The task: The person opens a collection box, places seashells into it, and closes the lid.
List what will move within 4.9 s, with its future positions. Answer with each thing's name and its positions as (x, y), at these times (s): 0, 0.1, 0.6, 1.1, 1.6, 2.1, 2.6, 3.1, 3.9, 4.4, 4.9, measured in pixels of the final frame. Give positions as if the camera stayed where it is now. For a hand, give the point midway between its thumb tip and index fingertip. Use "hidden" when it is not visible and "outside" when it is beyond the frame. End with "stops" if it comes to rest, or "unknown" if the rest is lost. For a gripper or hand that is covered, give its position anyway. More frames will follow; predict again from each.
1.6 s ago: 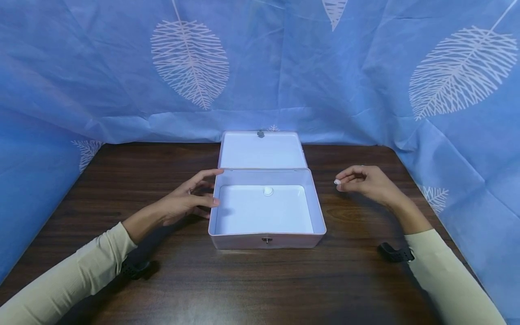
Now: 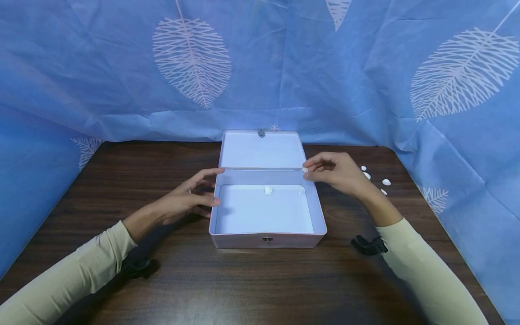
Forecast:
small round white seashell: (306, 170) (304, 169) (292, 169) (282, 173) (274, 177) (270, 206) stops
right hand: (311, 171) (308, 171) (298, 172) (287, 176) (279, 179) (281, 177) (291, 174) (302, 174) (314, 173) (329, 175) (349, 177)

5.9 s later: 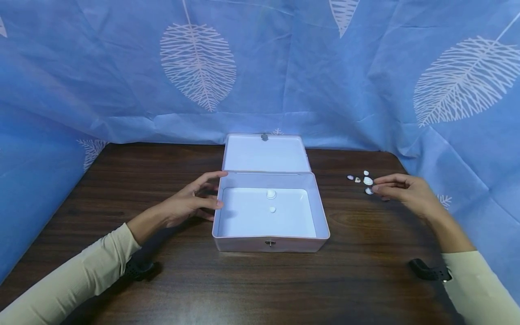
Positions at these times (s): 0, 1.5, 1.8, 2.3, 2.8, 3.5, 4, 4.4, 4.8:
white seashell with brown edge: hidden (386, 196) (386, 196) (385, 195) (386, 192) (378, 185) (367, 179) (358, 177) (348, 176)
right hand: (379, 186) (392, 196) (390, 197) (389, 197) (390, 194) (383, 185) (372, 180) (364, 178) (354, 176)

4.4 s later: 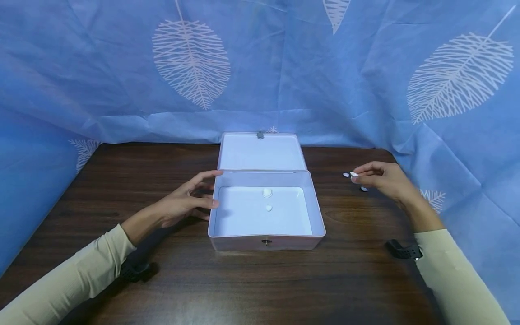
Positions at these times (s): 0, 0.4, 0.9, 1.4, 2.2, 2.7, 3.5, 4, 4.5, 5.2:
white seashell with brown edge: (353, 174) (344, 173) (337, 175) (326, 174) (311, 178) (304, 176) (280, 183) (285, 201) stops
right hand: (359, 175) (349, 174) (342, 176) (331, 176) (316, 179) (310, 179) (286, 186) (284, 186) (292, 184) (305, 182)

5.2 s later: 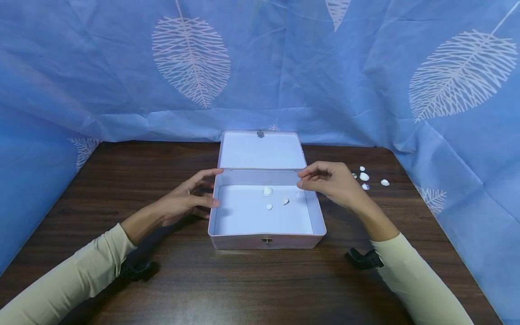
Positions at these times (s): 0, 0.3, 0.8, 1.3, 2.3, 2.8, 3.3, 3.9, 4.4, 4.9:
right hand: (305, 180) (313, 178) (330, 178) (351, 177) (372, 178) (375, 184) (372, 186) (371, 187) (371, 187) (366, 183)

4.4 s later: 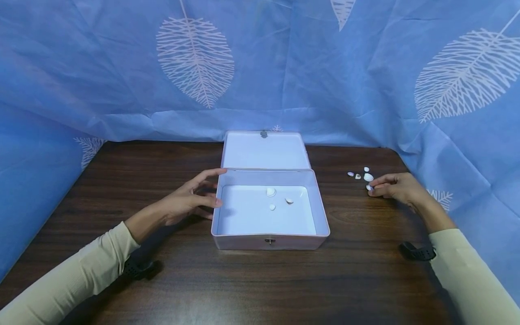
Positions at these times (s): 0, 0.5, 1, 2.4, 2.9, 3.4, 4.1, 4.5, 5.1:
small bluish-white seashell: (369, 188) (365, 182) (355, 180) (324, 176) (316, 174) (308, 175) (291, 178) (282, 181) (273, 184)
right hand: (375, 188) (370, 183) (361, 180) (329, 177) (322, 176) (314, 176) (298, 179) (289, 182) (280, 185)

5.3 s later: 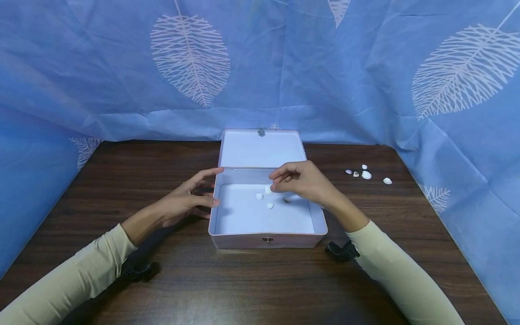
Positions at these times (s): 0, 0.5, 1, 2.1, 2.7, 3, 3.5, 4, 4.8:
right hand: (278, 184) (286, 182) (300, 179) (332, 180) (358, 176) (361, 176) (361, 175) (360, 174) (360, 179)

